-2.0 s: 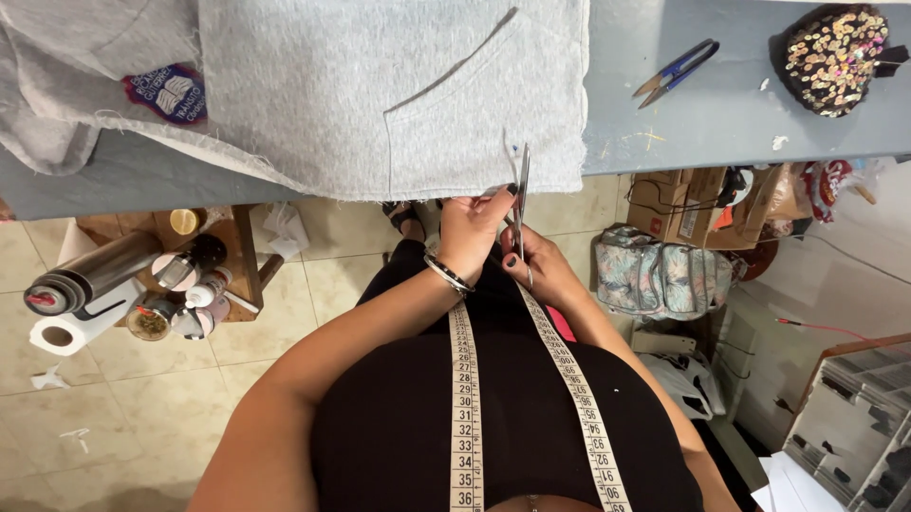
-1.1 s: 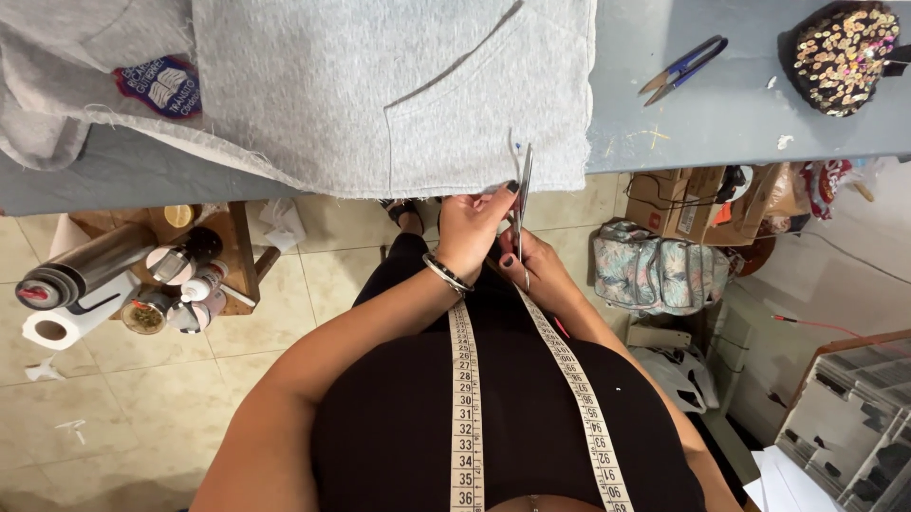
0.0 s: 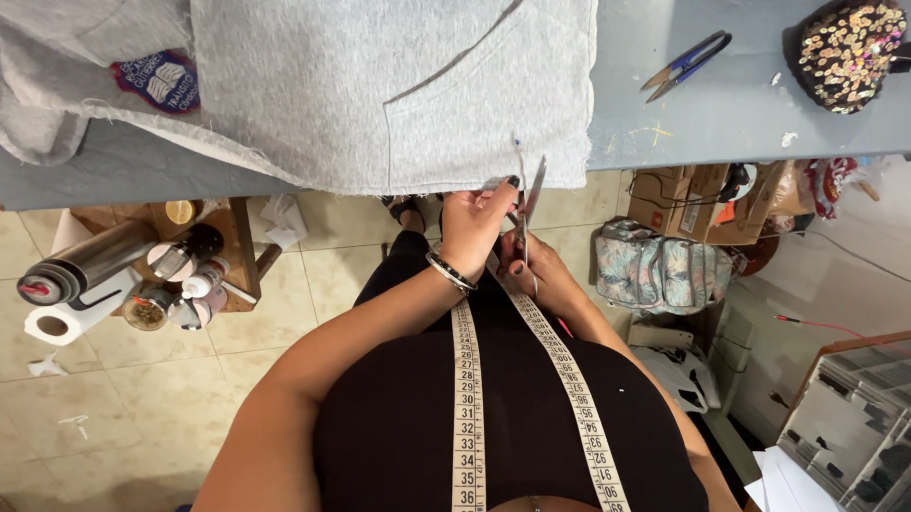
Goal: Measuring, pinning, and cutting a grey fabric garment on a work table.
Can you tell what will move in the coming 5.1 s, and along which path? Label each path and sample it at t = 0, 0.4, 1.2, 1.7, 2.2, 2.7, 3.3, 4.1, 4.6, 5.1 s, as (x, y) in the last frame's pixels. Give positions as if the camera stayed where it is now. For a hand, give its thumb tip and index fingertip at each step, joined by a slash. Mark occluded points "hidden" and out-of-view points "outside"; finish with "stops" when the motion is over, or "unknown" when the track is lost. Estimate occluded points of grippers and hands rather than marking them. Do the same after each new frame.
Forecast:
metal fabric scissors: (525, 216) (520, 207) (520, 205) (520, 197) (521, 196) (523, 198) (523, 198) (529, 196) (526, 194) (528, 208)
grey hoodie: (342, 74) (341, 77) (341, 77) (337, 66) (340, 49) (340, 49) (340, 49) outside outside outside
blue-headed pin: (518, 142) (518, 142) (518, 142) (518, 143) (518, 144) (517, 145) (484, 99) (431, 28) stops
left hand: (514, 186)/(512, 212) (516, 186)/(517, 220) (512, 187)/(512, 219) (514, 187)/(517, 223) (498, 168)/(501, 165) (525, 140)/(522, 144) (437, 25)/(444, 43) outside outside (515, 1)/outside
right hand: (508, 267)/(502, 253) (495, 248)/(498, 236) (499, 248)/(508, 249) (497, 242)/(508, 242) (501, 245)/(504, 245) (509, 240)/(510, 244) (506, 240)/(511, 244) (511, 242)/(521, 245) (516, 241)/(531, 239) (514, 247)/(527, 240)

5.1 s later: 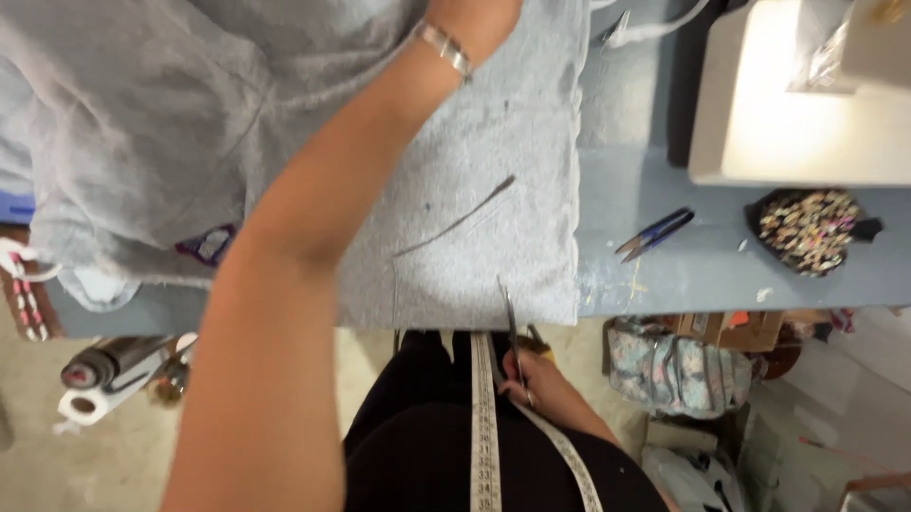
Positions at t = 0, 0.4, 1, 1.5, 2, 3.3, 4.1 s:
metal fabric scissors: (514, 341) (511, 334) (512, 331) (513, 332) (514, 325) (510, 311) (509, 300)
grey hoodie: (320, 135) (314, 173) stops
left hand: (489, 205)/(490, 191) (491, 334)/(494, 316) (487, 342)/(494, 334) (487, 338)/(493, 331) (487, 343)/(495, 333) (485, 344)/(497, 333) (488, 342)/(489, 335)
right hand: (499, 379)/(512, 373) (490, 383)/(501, 375) (490, 375)/(500, 369) (488, 375)/(503, 372) (490, 370)/(503, 363) (489, 353)/(495, 360) (487, 339)/(493, 344)

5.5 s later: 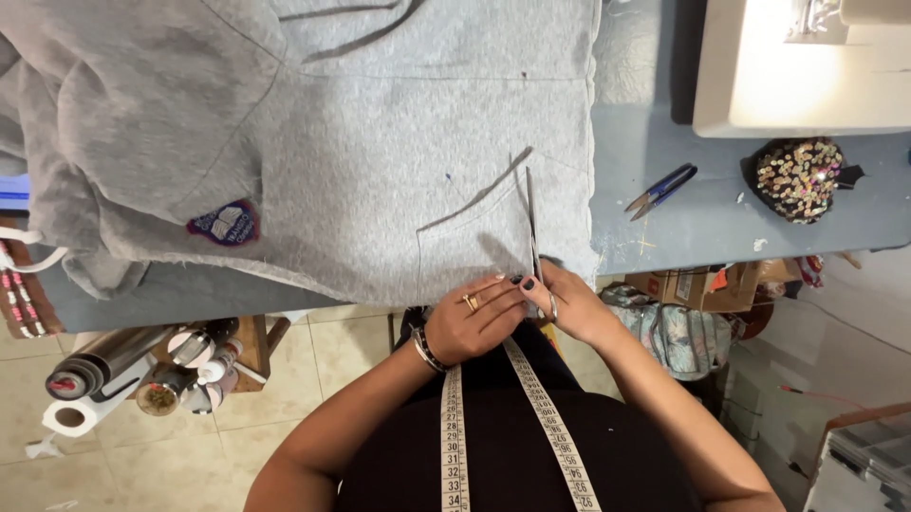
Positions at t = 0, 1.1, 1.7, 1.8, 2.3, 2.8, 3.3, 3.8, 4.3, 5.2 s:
metal fabric scissors: (534, 239) (532, 214) (534, 224) (533, 213) (538, 220) (534, 211) (533, 205) (533, 199) stops
grey hoodie: (327, 142) (327, 142) (327, 142) (327, 142) (320, 120) (317, 119) (318, 123) (317, 120) (314, 121) (305, 109)
left hand: (526, 307)/(525, 310) (522, 312)/(522, 313) (499, 200)/(510, 186) (507, 192)/(515, 177) (520, 181)/(524, 170) (523, 179)/(527, 169) (520, 179)/(526, 169) (521, 178)/(527, 168) (523, 177)/(526, 167) (498, 143)/(508, 96)
right hand: (518, 277)/(520, 283) (515, 247)/(524, 267) (522, 257)/(521, 271) (522, 257)/(521, 271) (520, 258)/(524, 266) (510, 251)/(521, 265) (511, 240)/(527, 259) (506, 232)/(521, 255) stops

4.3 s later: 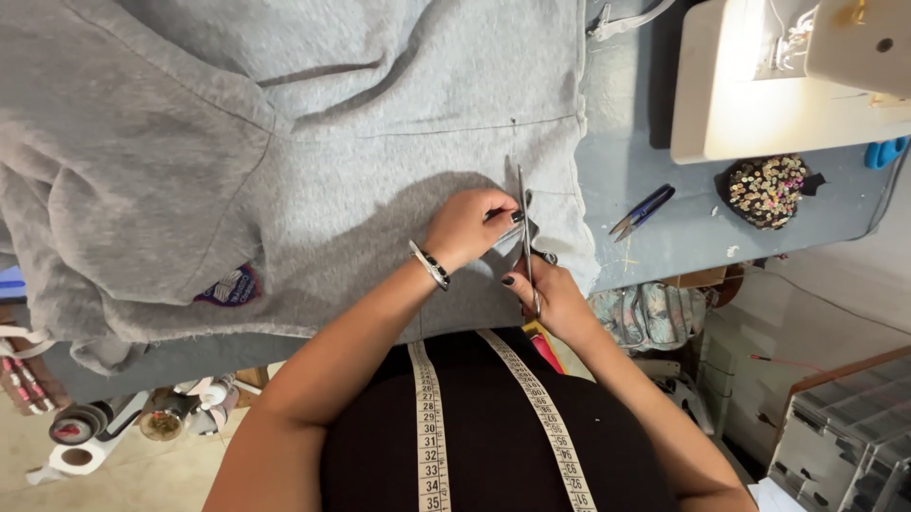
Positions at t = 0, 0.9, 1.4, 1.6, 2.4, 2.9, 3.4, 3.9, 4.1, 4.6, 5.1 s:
metal fabric scissors: (527, 236) (530, 232) (530, 225) (528, 212) (525, 200) (524, 192) (522, 180) stops
left hand: (517, 221)/(520, 209) (493, 195)/(501, 154) (490, 205)/(501, 158) (488, 207)/(499, 159) (484, 203)/(499, 157) (484, 203)/(498, 156) (484, 205)/(500, 156) (485, 203)/(499, 157) (485, 199)/(498, 154) (517, 120)/(513, 115) (512, 119)/(512, 115)
right hand: (504, 275)/(517, 289) (510, 276)/(518, 285) (514, 268)/(517, 278) (512, 252)/(516, 269) (511, 236)/(517, 255) (510, 227)/(515, 246) (510, 212)/(514, 237) (510, 208)/(517, 230) stops

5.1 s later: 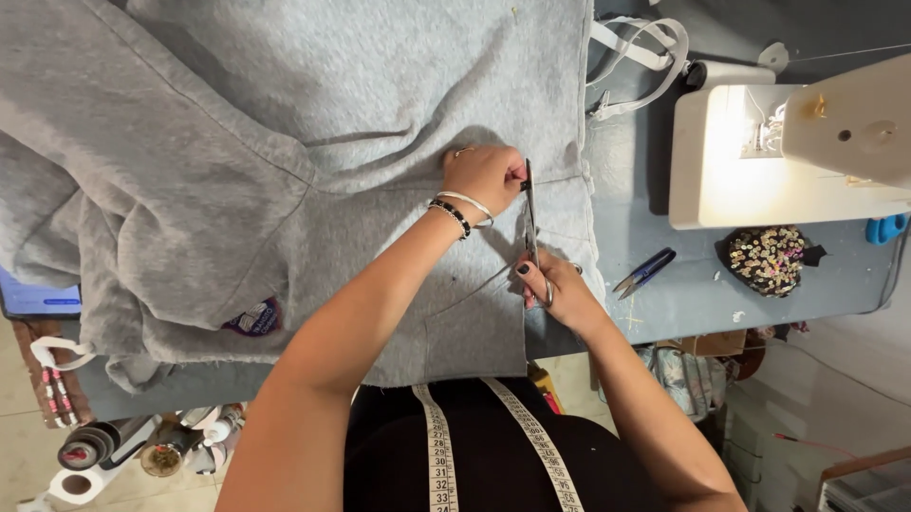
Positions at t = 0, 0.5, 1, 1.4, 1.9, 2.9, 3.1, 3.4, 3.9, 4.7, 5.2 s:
metal fabric scissors: (531, 232) (529, 231) (525, 222) (527, 227) (528, 215) (527, 206) (527, 202) (534, 207) (532, 186) (530, 174) (533, 151)
dark-headed pin: (524, 183) (455, 215) (402, 240) stops
left hand: (520, 184)/(520, 180) (449, 206)/(448, 208) (489, 203)/(508, 183) (499, 187)/(506, 183) (504, 183)/(507, 183) (506, 190)/(512, 186) (505, 190)/(511, 187) (507, 190)/(511, 186) (513, 194)/(515, 187) (507, 189)/(507, 191) (501, 184)/(508, 189)
right hand: (520, 263)/(518, 280) (519, 262)/(518, 280) (510, 252)/(519, 274) (514, 259)/(519, 281) (516, 247)/(522, 270) (511, 239)/(520, 266) (511, 234)/(523, 262) (518, 242)/(527, 263) (519, 214)/(528, 241) (516, 202)/(528, 233) (522, 176)/(532, 210)

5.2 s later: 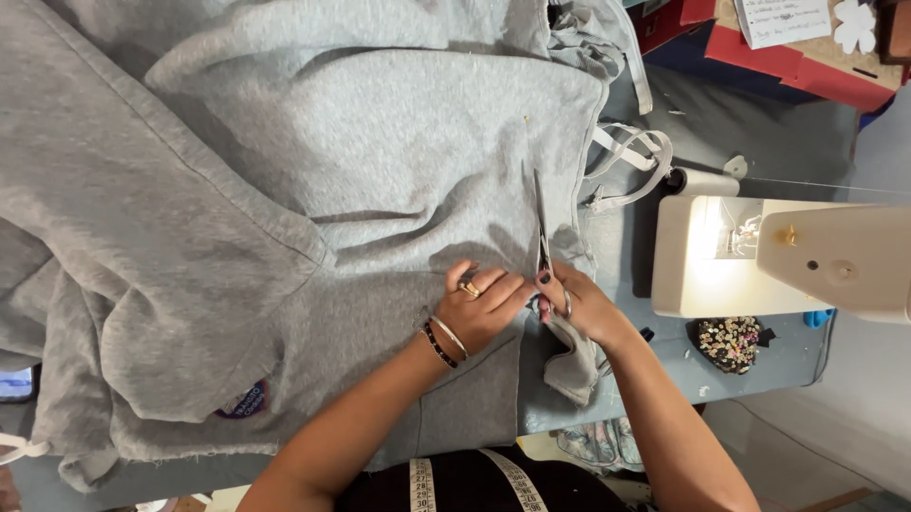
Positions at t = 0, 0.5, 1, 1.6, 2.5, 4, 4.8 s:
metal fabric scissors: (544, 245) (548, 235) (544, 217) (544, 205) (543, 211) (630, 404) (686, 416)
grey hoodie: (330, 279) (330, 279) (330, 279) (330, 279) (330, 279) (343, 325) (324, 317)
left hand: (522, 283)/(526, 286) (523, 284)/(528, 288) (524, 287)/(529, 292) (528, 305)/(529, 303) (537, 105)/(526, 122) (453, 457)/(457, 441) (449, 362)/(435, 352)
right hand: (535, 269)/(538, 298) (536, 268)/(544, 295) (537, 247)/(544, 276) (534, 235)/(544, 270) (534, 249)/(530, 263) (605, 413)/(617, 394) (701, 458)/(701, 432)

